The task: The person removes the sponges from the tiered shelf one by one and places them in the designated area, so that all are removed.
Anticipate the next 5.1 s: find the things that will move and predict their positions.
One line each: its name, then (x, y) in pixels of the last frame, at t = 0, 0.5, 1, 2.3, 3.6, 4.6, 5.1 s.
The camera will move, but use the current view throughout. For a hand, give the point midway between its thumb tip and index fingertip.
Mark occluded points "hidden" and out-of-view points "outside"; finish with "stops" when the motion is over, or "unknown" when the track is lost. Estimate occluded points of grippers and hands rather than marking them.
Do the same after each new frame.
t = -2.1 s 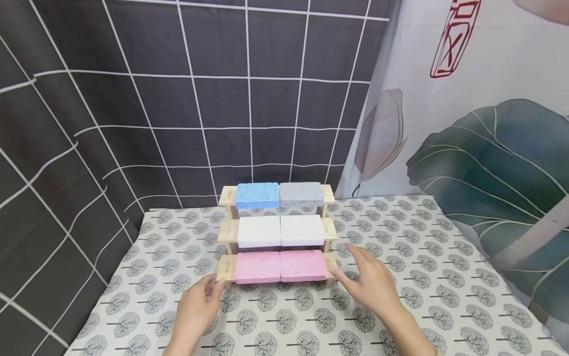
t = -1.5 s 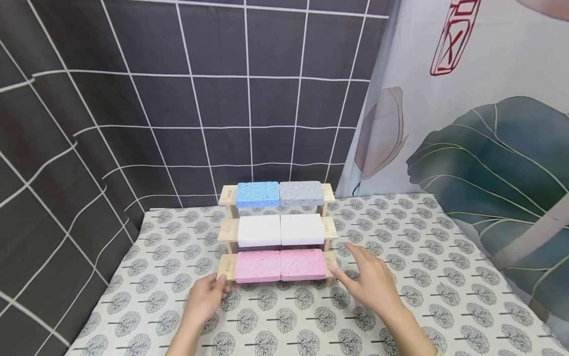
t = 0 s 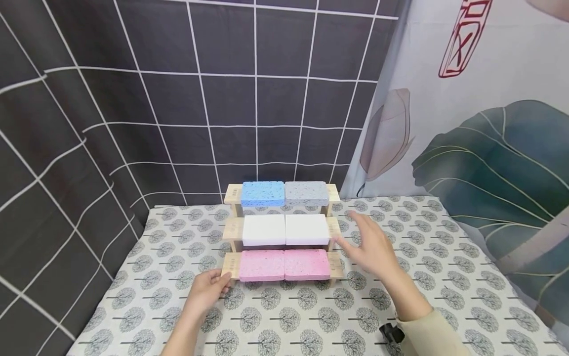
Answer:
gray sponge: (307, 193) (307, 193) (307, 193) (307, 193) (310, 192) (329, 194) (338, 196)
right hand: (346, 223) (339, 212) (342, 205) (327, 193) (319, 190) (339, 193) (348, 195)

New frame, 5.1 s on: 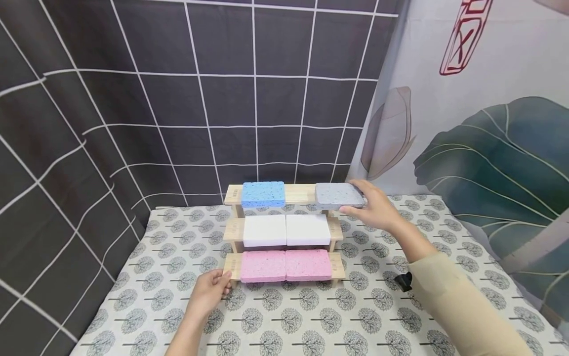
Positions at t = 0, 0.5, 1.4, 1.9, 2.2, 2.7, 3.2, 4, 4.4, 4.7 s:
gray sponge: (339, 196) (353, 196) (364, 199) (369, 206) (369, 210) (366, 219) (362, 226) (357, 232) stops
right hand: (349, 194) (362, 195) (374, 198) (379, 205) (378, 209) (375, 219) (371, 225) (373, 221) (367, 206) (362, 197)

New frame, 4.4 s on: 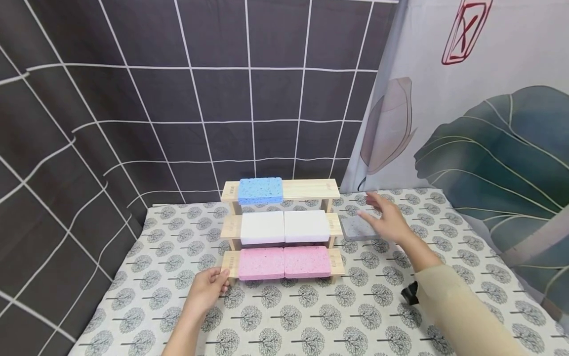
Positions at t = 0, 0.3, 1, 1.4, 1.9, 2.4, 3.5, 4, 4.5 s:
right hand: (367, 202) (361, 192) (345, 184) (336, 181) (322, 182) (308, 182) (286, 186) (280, 186) (273, 187)

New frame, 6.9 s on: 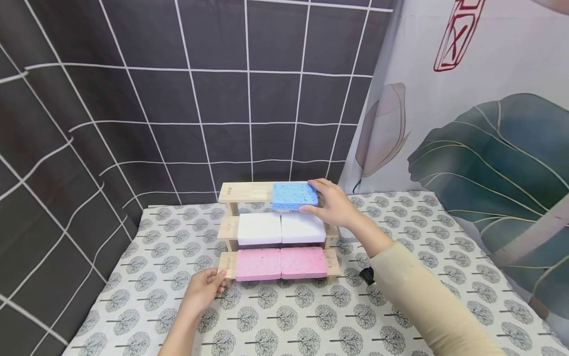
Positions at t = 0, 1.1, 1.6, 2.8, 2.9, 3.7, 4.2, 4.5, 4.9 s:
blue sponge: (294, 195) (320, 193) (330, 193) (354, 193) (355, 193) (368, 196) (380, 204) (384, 208) (391, 213)
right hand: (308, 195) (332, 192) (342, 192) (365, 193) (366, 193) (378, 198) (390, 205) (394, 209) (401, 214)

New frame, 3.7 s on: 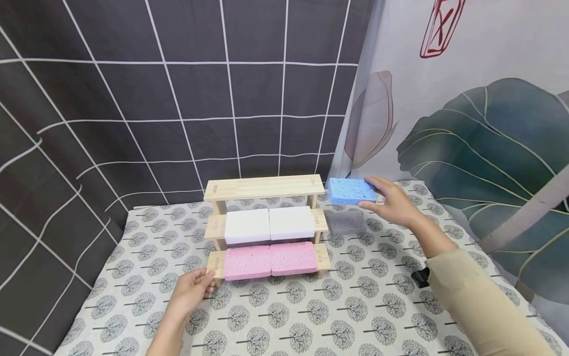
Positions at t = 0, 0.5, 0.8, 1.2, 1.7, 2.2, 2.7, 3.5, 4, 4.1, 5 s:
blue sponge: (352, 191) (366, 198) (370, 201) (377, 206) (387, 211) (387, 215) (387, 222) stops
right hand: (367, 191) (379, 198) (383, 201) (390, 206) (402, 210) (399, 212) (394, 209) (376, 206) (366, 208) (364, 209) (350, 214)

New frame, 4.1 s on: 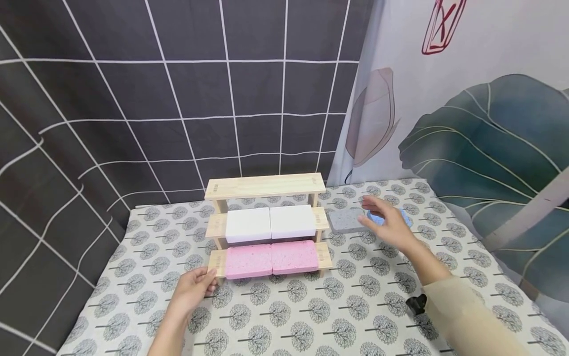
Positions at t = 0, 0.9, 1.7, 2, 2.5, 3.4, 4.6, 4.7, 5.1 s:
white sponge: (293, 222) (293, 222) (293, 222) (293, 222) (293, 222) (293, 222) (299, 220) (301, 221) (308, 221)
right hand: (365, 208) (351, 212) (339, 214) (332, 216) (320, 216) (308, 214) (307, 218) (310, 218) (318, 218)

